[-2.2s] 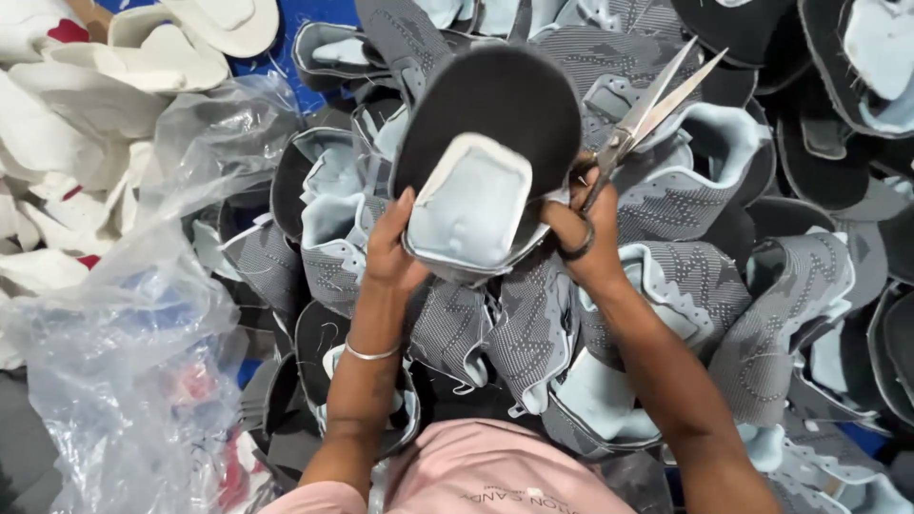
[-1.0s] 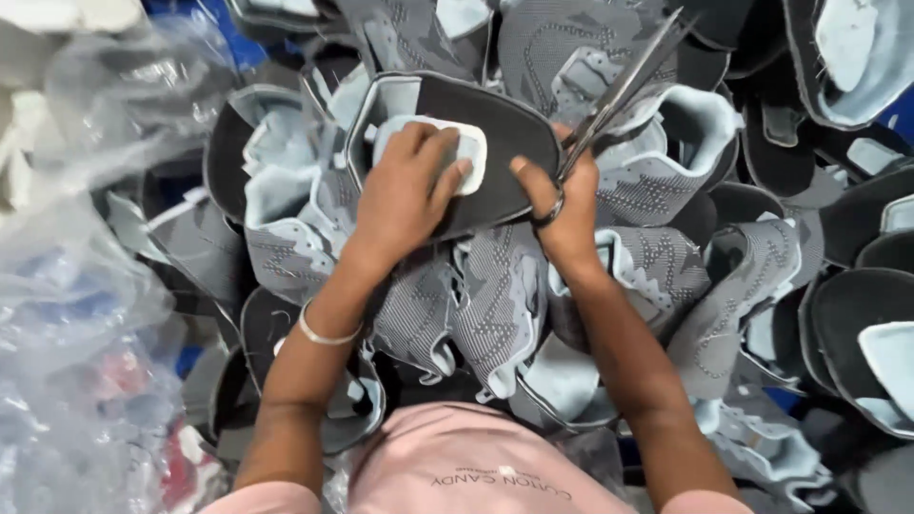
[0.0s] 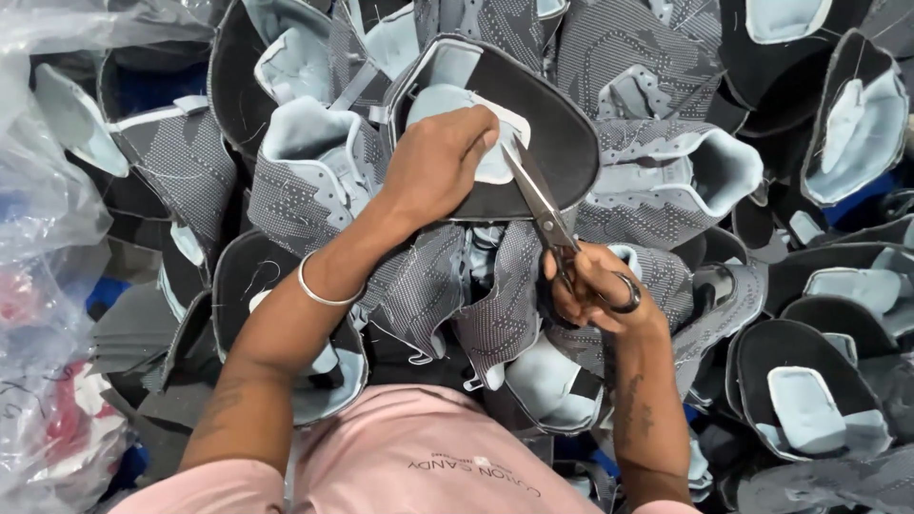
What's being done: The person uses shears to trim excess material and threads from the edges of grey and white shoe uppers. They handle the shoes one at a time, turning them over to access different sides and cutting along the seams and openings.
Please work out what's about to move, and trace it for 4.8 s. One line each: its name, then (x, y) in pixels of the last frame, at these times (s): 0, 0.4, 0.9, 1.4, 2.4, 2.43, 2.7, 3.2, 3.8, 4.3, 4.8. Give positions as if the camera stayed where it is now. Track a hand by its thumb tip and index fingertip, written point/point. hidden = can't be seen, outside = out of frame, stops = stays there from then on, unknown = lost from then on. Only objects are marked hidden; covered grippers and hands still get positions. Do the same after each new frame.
large metal shears with black handles: (551, 228) (561, 223) (557, 230) (544, 218) (579, 110) (572, 109) (564, 128) (504, 152) (513, 146) (502, 152) (501, 176)
grey knit shoe upper with black lining: (493, 131) (492, 123) (491, 123) (487, 116) (494, 113) (494, 115) (494, 112) (472, 6) (477, 19) (498, 44) (502, 29)
left hand: (493, 136)/(488, 133) (487, 148)/(487, 132) (495, 158)/(480, 150) (493, 142)/(481, 138) (485, 131)/(439, 59) (485, 131)/(439, 59) (444, 99)/(431, 95) (379, 47)/(393, 36) (358, 50)/(380, 61) (379, 59)/(398, 58) (418, 79)/(406, 48)
right hand: (585, 256)/(549, 270) (585, 265)/(556, 273) (599, 262)/(561, 285) (581, 247)/(549, 271) (535, 166)/(557, 165) (532, 159)/(553, 159) (532, 156)/(554, 156) (512, 187)/(534, 156) (528, 172)/(543, 151) (519, 168)/(533, 147) (500, 233)/(498, 214)

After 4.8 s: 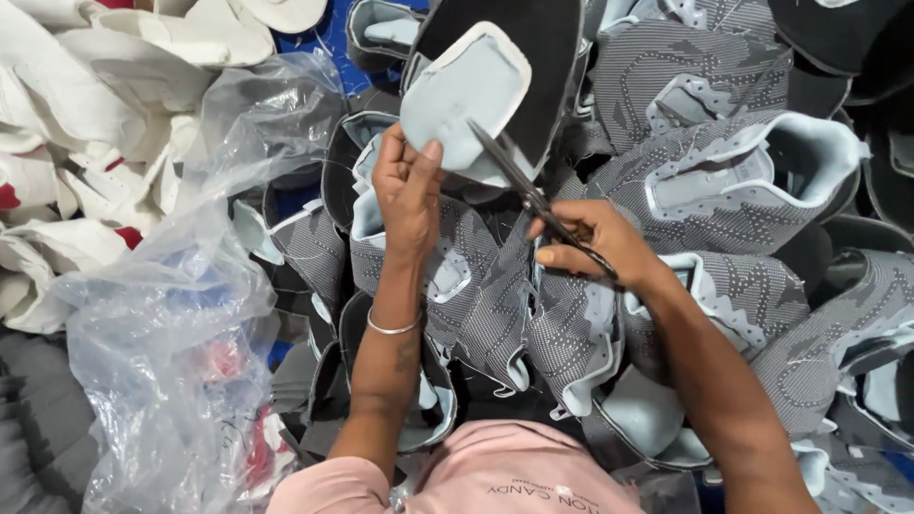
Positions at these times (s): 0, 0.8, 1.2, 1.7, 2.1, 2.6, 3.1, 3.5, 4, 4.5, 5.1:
large metal shears with black handles: (534, 200) (527, 208) (665, 132) (659, 121) (669, 121) (532, 213) (523, 230) stops
grey knit shoe upper with black lining: (493, 83) (516, 97) (541, 105) (545, 142) (552, 120) (465, 96) (472, 112) (472, 111) (470, 112) (473, 117) (470, 121)
left hand: (431, 143)/(422, 123) (434, 153)/(442, 138) (472, 174)/(458, 122) (391, 143)/(371, 115) (499, 174)/(494, 152) (411, 151)/(417, 141) (398, 150)/(405, 140) (394, 152)/(403, 141) (394, 151)/(406, 140) (394, 155)/(404, 143) (383, 158)/(404, 147)
right hand: (541, 252)/(542, 235) (554, 253)/(544, 258) (581, 188)/(605, 162) (577, 183)/(593, 144) (580, 171)/(601, 133) (568, 268)/(540, 259) (571, 262)/(547, 277) (569, 263)/(546, 278) (567, 268)/(545, 278) (560, 272)/(543, 282) (580, 272)/(543, 277)

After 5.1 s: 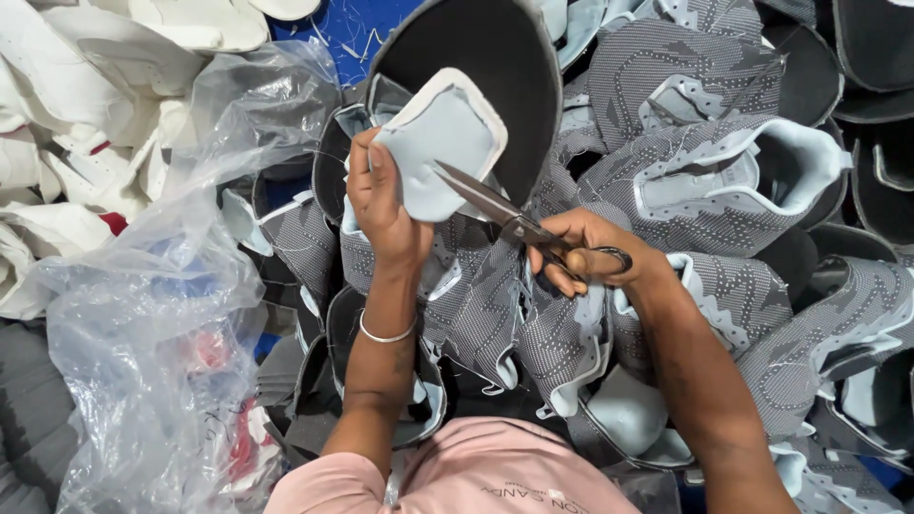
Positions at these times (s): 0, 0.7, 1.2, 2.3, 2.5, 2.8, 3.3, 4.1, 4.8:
large metal shears with black handles: (517, 228) (539, 203) (512, 201) (507, 199) (536, 186) (519, 194) (518, 192) (506, 199) (522, 194)
grey knit shoe upper with black lining: (463, 109) (468, 102) (419, 89) (461, 102) (452, 95) (466, 86) (468, 90) (458, 84) (474, 85)
left hand: (373, 147)/(394, 135) (386, 139)/(406, 131) (362, 142)/(366, 118) (373, 145)/(386, 121) (369, 144)/(380, 117) (382, 149)/(389, 117) (389, 151)/(394, 121) (377, 151)/(387, 122) (391, 151)/(400, 123)
right hand: (574, 266)/(537, 270) (548, 265)/(535, 248) (517, 230)/(537, 194) (525, 214)/(527, 186) (528, 209)/(550, 181) (524, 218)/(546, 187) (523, 214)/(539, 176) (523, 214)/(525, 178) (530, 215)/(538, 188)

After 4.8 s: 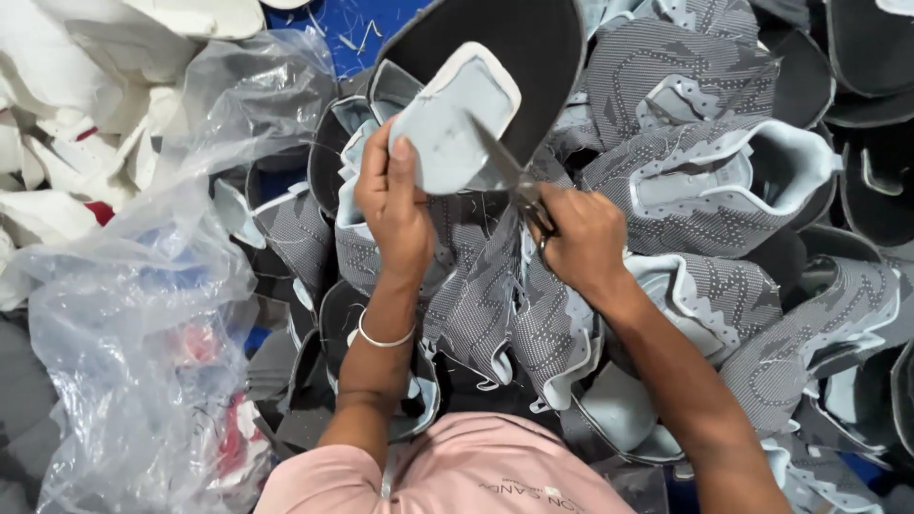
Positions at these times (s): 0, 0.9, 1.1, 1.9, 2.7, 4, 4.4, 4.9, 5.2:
large metal shears with black handles: (524, 193) (634, 125) (663, 119) (640, 121) (631, 126) (587, 128) (593, 132) (568, 105) (606, 77)
grey knit shoe upper with black lining: (478, 83) (505, 107) (425, 53) (498, 105) hidden hidden hidden hidden hidden
grey knit shoe upper with black lining: hidden (522, 11) (522, 11) (522, 11) (522, 11) outside outside outside outside
left hand: (396, 148)/(404, 120) (491, 168)/(474, 131) (412, 122)/(409, 99) (437, 134)/(447, 112) (751, 367)/(859, 359) outside outside outside outside
right hand: (532, 214)/(540, 187) (567, 175)/(571, 147) (579, 158)/(596, 135) (594, 152)/(591, 140) (569, 156)/(577, 142) (544, 153)/(543, 154) (558, 150)/(554, 156) (539, 146)/(548, 152) (565, 112)/(572, 120)

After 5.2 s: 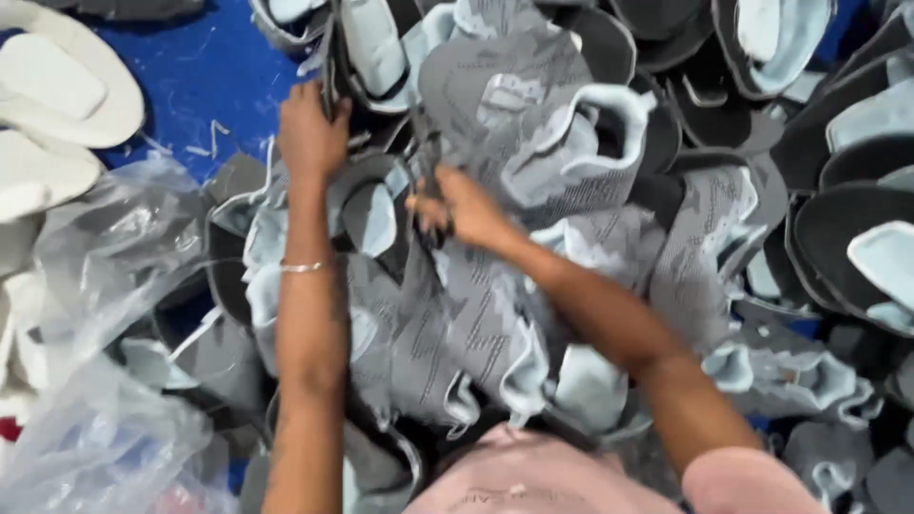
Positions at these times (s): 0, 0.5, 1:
large metal shears with black handles: (428, 164) (419, 145) (428, 156)
grey knit shoe upper with black lining: (371, 43) (360, 21) (369, 67)
right hand: (410, 205)/(421, 204) (406, 193)/(419, 181) (410, 194)/(417, 189)

